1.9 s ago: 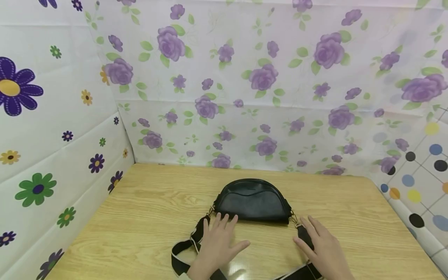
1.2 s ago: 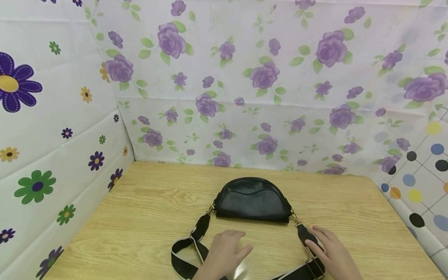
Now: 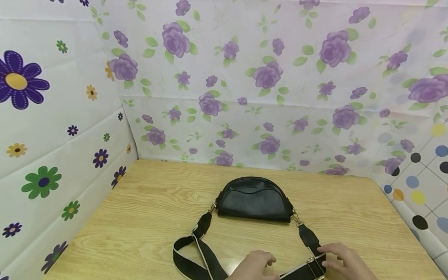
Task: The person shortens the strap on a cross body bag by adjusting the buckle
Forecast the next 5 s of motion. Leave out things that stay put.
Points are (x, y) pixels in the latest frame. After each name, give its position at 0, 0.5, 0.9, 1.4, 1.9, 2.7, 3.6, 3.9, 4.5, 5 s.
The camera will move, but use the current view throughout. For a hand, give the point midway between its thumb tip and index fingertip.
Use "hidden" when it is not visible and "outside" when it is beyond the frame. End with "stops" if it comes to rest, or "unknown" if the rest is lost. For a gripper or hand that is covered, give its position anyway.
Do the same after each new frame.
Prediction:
black crossbody bag with strap: (254, 200) (254, 200) (254, 200) (254, 200) (254, 200) (254, 200) (254, 202) (254, 206) (254, 211) (253, 213)
left hand: (273, 266) (279, 269) (280, 270) (279, 271) (279, 271) (271, 267) (255, 263) (252, 261) (252, 263) (269, 263)
right hand: (314, 253) (313, 258) (311, 262) (310, 263) (309, 264) (301, 257) (290, 262) (288, 263) (283, 266) (275, 263)

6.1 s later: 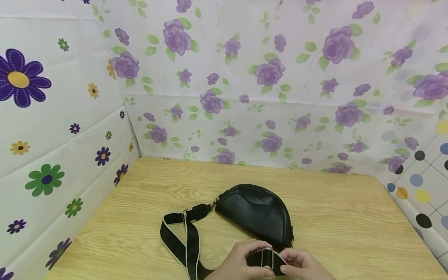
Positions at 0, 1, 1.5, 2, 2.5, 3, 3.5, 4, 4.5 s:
left hand: (269, 255) (264, 254) (263, 251) (265, 251) (266, 251) (268, 252) (272, 252) (266, 244) (267, 246)
right hand: (275, 262) (281, 253) (279, 251) (277, 252) (273, 253) (273, 253) (272, 251) (275, 254) (274, 250)

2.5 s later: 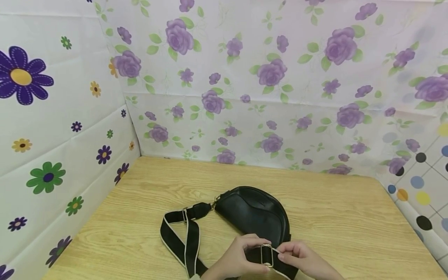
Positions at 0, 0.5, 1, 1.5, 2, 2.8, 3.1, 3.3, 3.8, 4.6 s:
left hand: (266, 251) (268, 253) (272, 252) (266, 245) (268, 246) (269, 244) (269, 242) (269, 243) (273, 248) (270, 239)
right hand: (273, 253) (274, 253) (273, 251) (276, 254) (275, 250) (274, 246) (275, 248) (275, 246) (274, 244) (273, 238)

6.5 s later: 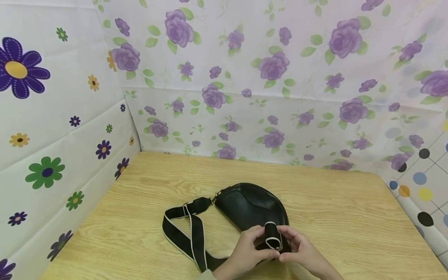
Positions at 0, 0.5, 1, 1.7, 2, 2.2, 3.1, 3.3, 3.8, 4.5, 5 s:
left hand: (275, 238) (275, 237) (276, 239) (272, 249) (270, 250) (269, 250) (266, 254) (266, 254) (266, 253) (261, 253) (258, 254)
right hand: (272, 237) (273, 235) (274, 234) (272, 244) (273, 248) (274, 250) (275, 253) (275, 253) (274, 252) (279, 252) (279, 254)

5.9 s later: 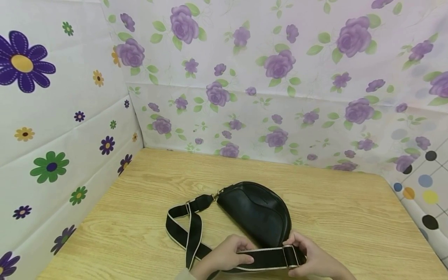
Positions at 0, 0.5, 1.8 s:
left hand: (252, 256) (246, 256) (236, 261)
right hand: (284, 255) (287, 254) (283, 264)

